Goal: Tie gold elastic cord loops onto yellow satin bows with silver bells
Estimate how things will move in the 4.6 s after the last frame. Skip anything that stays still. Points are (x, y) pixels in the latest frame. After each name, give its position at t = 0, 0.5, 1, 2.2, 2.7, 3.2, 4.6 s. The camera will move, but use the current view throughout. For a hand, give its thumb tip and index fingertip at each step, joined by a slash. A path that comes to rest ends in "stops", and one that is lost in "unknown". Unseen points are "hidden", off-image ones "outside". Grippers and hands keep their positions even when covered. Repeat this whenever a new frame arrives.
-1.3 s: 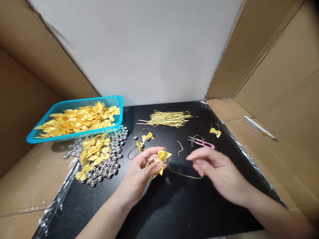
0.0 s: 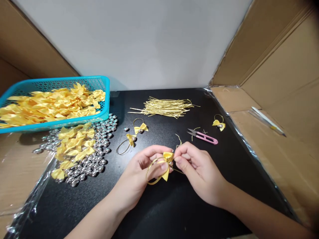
yellow satin bow with silver bell and gold loop: (167, 163) (167, 164) (168, 165) (167, 170) stops
long gold thread with needle: (178, 171) (179, 171) (177, 168) (177, 163) stops
left hand: (172, 165)/(170, 155) (172, 165)/(172, 154) (172, 167)/(172, 157) (173, 170)/(173, 163) (174, 169)/(174, 165) stops

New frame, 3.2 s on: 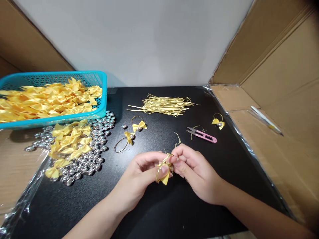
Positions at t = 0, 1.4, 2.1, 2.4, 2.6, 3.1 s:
yellow satin bow with silver bell and gold loop: (165, 172) (165, 171) (161, 168) (163, 166) (166, 167) (168, 167)
long gold thread with needle: (175, 159) (176, 160) (179, 180) (176, 180) (177, 185) (178, 185)
left hand: (172, 169)/(174, 164) (173, 167)/(174, 163) (167, 164)/(169, 157) (169, 162)/(172, 156) (172, 164)/(177, 164) (171, 163)/(179, 164)
right hand: (173, 159)/(174, 168) (176, 159)/(179, 161) (172, 158)/(176, 169) (176, 155)/(176, 155) (174, 158)/(172, 158) (175, 158)/(173, 164)

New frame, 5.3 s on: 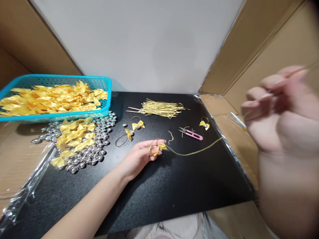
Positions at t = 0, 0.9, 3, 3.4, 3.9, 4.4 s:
yellow satin bow with silver bell and gold loop: (160, 148) (158, 146) (168, 155) (174, 168) (175, 178) (172, 178)
long gold thread with needle: (202, 150) (164, 142) (198, 158) (195, 161) (184, 166) (181, 163)
left hand: (161, 149)/(164, 144) (157, 147)/(161, 142) (161, 163)/(174, 155) (174, 186)/(188, 176) (161, 188)/(178, 191) (168, 188)/(170, 181)

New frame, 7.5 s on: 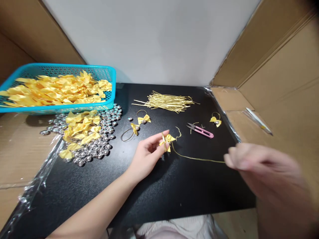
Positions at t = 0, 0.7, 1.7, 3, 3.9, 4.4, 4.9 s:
yellow satin bow with silver bell and gold loop: (167, 141) (172, 147) (173, 148) (175, 148) (176, 149) (175, 148) (177, 153)
long gold thread with needle: (199, 159) (181, 152) (180, 152) (182, 152) (182, 152) (183, 152) (192, 155)
left hand: (171, 145)/(171, 132) (172, 151)/(176, 140) (172, 152)/(170, 153) (172, 151)/(170, 152) (173, 151)/(173, 150) (174, 152)/(172, 150) (177, 156)/(174, 158)
right hand: (252, 171)/(246, 179) (187, 149)/(182, 155) (186, 151)/(182, 157) (188, 154)/(184, 160) (188, 153)/(184, 160) (191, 152)/(190, 161) (184, 157)/(201, 154)

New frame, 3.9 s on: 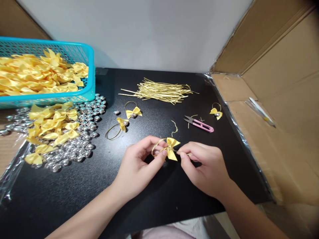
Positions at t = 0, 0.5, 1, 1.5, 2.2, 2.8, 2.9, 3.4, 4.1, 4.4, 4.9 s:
yellow satin bow with silver bell and gold loop: (170, 148) (170, 147) (172, 153) (175, 154) (176, 151) (175, 153) (175, 152) (176, 151) (175, 147) (176, 148) (176, 145)
long gold thread with needle: (178, 152) (179, 152) (189, 156) (195, 157) hidden hidden hidden hidden hidden hidden hidden
left hand: (167, 152)/(167, 150) (168, 153)/(167, 150) (171, 158)/(168, 159) (172, 161)/(170, 155) (168, 156)/(167, 156) (169, 155)/(170, 154) (170, 154)/(171, 154) (172, 153)/(171, 151) (170, 150)/(170, 148) (169, 150)/(170, 150) (167, 152)/(169, 154)
right hand: (185, 153)/(180, 162) (189, 152)/(187, 163) (180, 157)/(201, 154) (179, 155)/(204, 157) (179, 152)/(203, 154) (178, 152)/(201, 155) (178, 151)/(200, 154) (178, 151)/(201, 154) (177, 150)/(199, 153) (177, 148)/(198, 153) (179, 146)/(198, 150)

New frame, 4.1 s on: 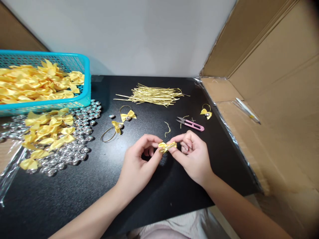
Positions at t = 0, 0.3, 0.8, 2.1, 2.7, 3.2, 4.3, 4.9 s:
yellow satin bow with silver bell and gold loop: (167, 146) (168, 146) (168, 144) (167, 148) (167, 148) (167, 150) (165, 150) (153, 141)
long gold thread with needle: hidden hidden hidden hidden hidden hidden (173, 151) (229, 145)
left hand: (163, 149)/(162, 147) (161, 148)/(163, 148) (160, 151)/(162, 152) (161, 149)/(160, 157) (162, 147)/(161, 155) (164, 153)/(160, 160) (158, 148)/(157, 159) (145, 138)/(146, 147)
right hand: (168, 148)/(189, 150) (169, 147)/(188, 150) (170, 144)/(188, 147) (168, 150)/(188, 148) (168, 149)/(187, 148) (163, 153)/(187, 150) (175, 144)/(190, 147) unknown

